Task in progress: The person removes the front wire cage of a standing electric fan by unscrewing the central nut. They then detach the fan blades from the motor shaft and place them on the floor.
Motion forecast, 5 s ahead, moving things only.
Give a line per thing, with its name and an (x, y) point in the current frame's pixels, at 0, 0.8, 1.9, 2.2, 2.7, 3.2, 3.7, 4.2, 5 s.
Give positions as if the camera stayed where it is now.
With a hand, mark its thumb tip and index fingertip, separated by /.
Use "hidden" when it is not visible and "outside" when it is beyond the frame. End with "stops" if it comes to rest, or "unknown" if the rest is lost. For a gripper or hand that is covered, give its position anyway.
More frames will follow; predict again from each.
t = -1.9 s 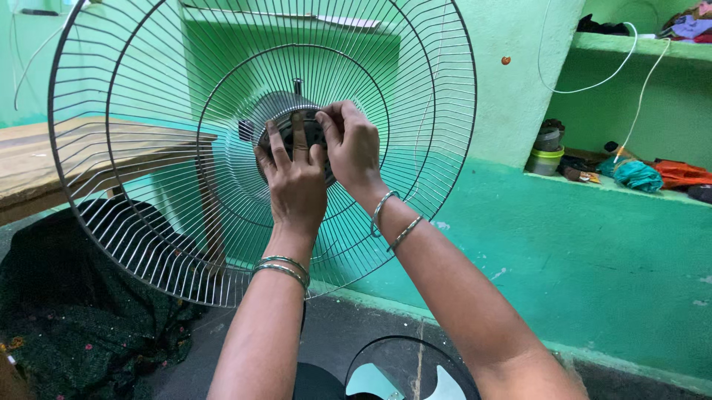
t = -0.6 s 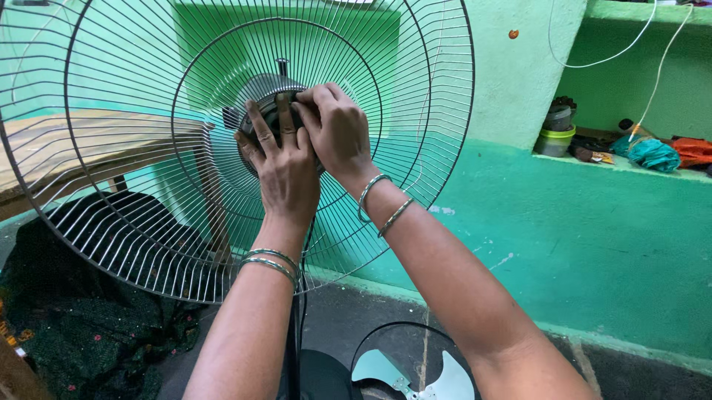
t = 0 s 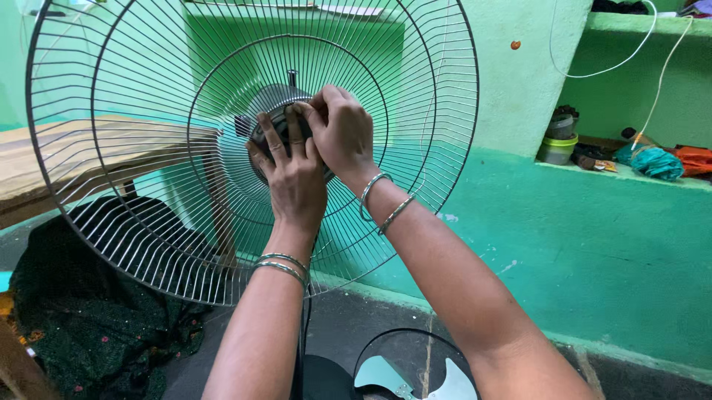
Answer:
left hand: (311, 152)/(304, 120) (308, 154)/(304, 129) (314, 155)/(300, 114) (311, 152)/(303, 130) (306, 153)/(305, 133) (311, 152)/(304, 151) stops
right hand: (301, 105)/(317, 107) (307, 117)/(311, 112) (301, 105)/(317, 112) (305, 106)/(305, 99) (310, 115)/(318, 110) (329, 168)/(331, 152) (339, 167)/(329, 143) (341, 147)/(324, 126) (341, 144)/(342, 133)

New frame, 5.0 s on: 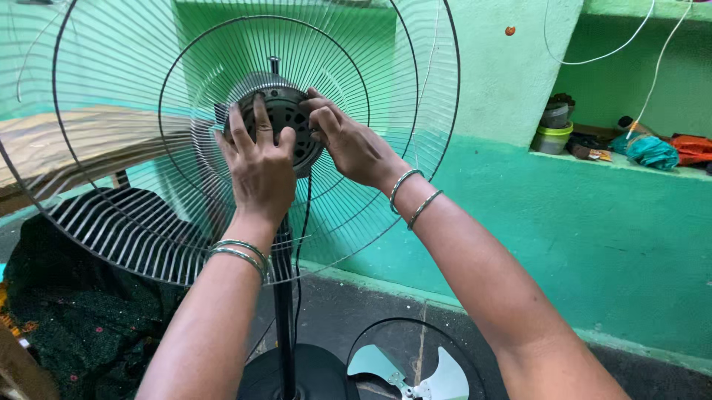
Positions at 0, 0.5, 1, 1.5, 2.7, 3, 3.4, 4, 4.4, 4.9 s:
small dark screw: hidden hidden hidden (283, 96) (268, 89) (258, 83) (270, 94) (271, 100) (268, 94) (265, 94)
left hand: (280, 145)/(283, 141) (286, 140)/(285, 121) (277, 132)/(271, 102) (277, 136)/(274, 101) (277, 129)/(267, 111) (278, 134)/(271, 127) (277, 135)/(267, 106) (275, 139)/(268, 124) (274, 139)/(265, 117) (277, 137)/(267, 107)
right hand: (318, 134)/(317, 122) (325, 138)/(325, 128) (313, 129)/(315, 119) (291, 103)/(294, 94) (266, 91)/(280, 85) (256, 79)/(281, 86) (273, 93)/(284, 92) (276, 105)/(280, 100) (273, 99)/(274, 92) (270, 98)/(274, 91)

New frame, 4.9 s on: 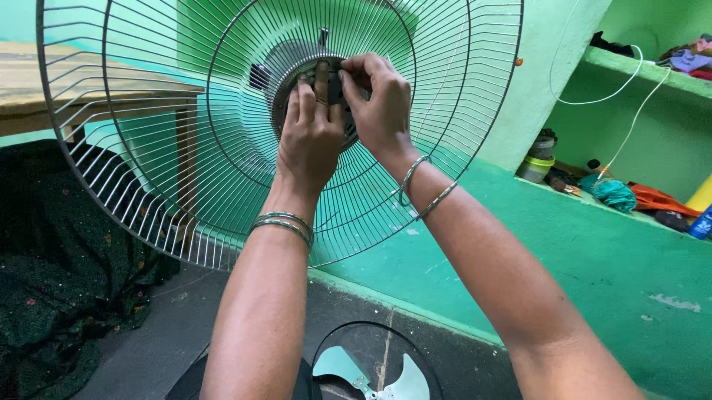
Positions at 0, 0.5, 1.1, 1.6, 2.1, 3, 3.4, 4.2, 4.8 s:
right hand: (344, 73)/(348, 66) (348, 74)/(346, 64) (339, 59)/(354, 72) (340, 60)/(351, 62) (340, 65)/(353, 68) (335, 53)/(353, 66) (346, 70)/(352, 65) (340, 64)/(355, 67) (343, 77)/(350, 67)

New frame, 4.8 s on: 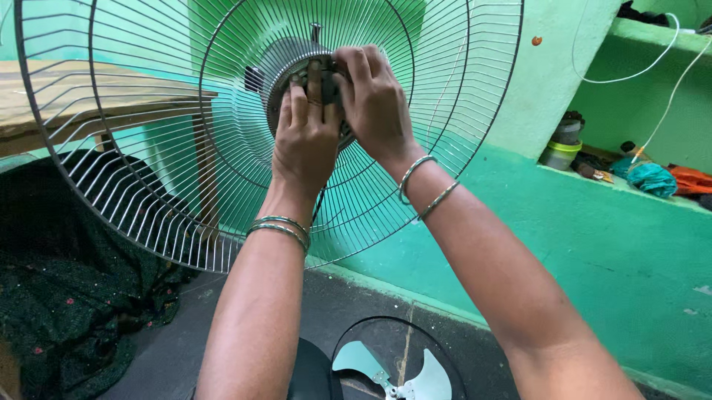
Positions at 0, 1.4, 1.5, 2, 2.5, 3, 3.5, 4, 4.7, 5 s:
right hand: (336, 75)/(343, 63) (345, 71)/(343, 61) (341, 66)/(345, 55) (338, 60)/(343, 46) (333, 56)/(342, 46) (337, 63)/(342, 54) (345, 69)/(335, 55) (342, 73)/(331, 59) (339, 70)/(339, 57) (333, 65)/(347, 56)

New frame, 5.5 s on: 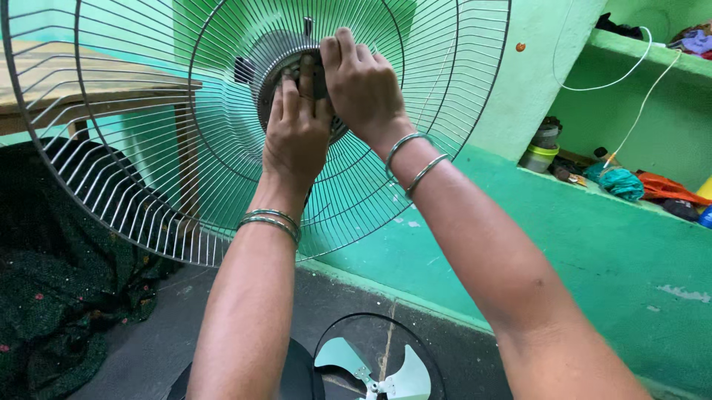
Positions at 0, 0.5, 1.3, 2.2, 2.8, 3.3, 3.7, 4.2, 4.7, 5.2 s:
round wire fan cage: (306, 96) (303, 96) (337, 92) (393, 102) (442, 146) stops
small dark screw: (323, 56) (321, 58) (323, 79) stops
left hand: (319, 110)/(313, 94) (318, 110)/(315, 80) (318, 121)/(311, 110) (298, 167)/(308, 129) (355, 286)/(345, 231) (354, 387)/(342, 342) outside/(326, 385) outside outside outside
right hand: (334, 62)/(336, 49) (335, 63)/(329, 53) (341, 135)/(340, 125) (357, 163)/(350, 132) (374, 269)/(393, 215) (357, 355)/(368, 327) (343, 398)/(347, 379) outside outside outside

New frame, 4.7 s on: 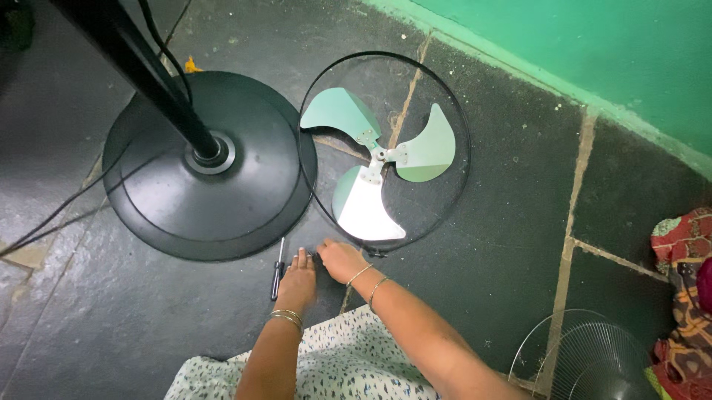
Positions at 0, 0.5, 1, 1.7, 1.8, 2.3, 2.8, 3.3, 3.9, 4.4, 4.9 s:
small dark screw: (317, 256) (317, 255) (315, 248) (305, 174) (323, 123) hidden hidden hidden hidden hidden hidden
left hand: (307, 283)/(307, 255) (306, 278)/(310, 249) (298, 283)/(305, 252) (214, 205)/(192, 90) unknown
right hand: (325, 260)/(323, 254) (322, 255)/(321, 251) (325, 250)/(321, 246) (320, 207)/(305, 194) (335, 162)/(323, 133) unknown

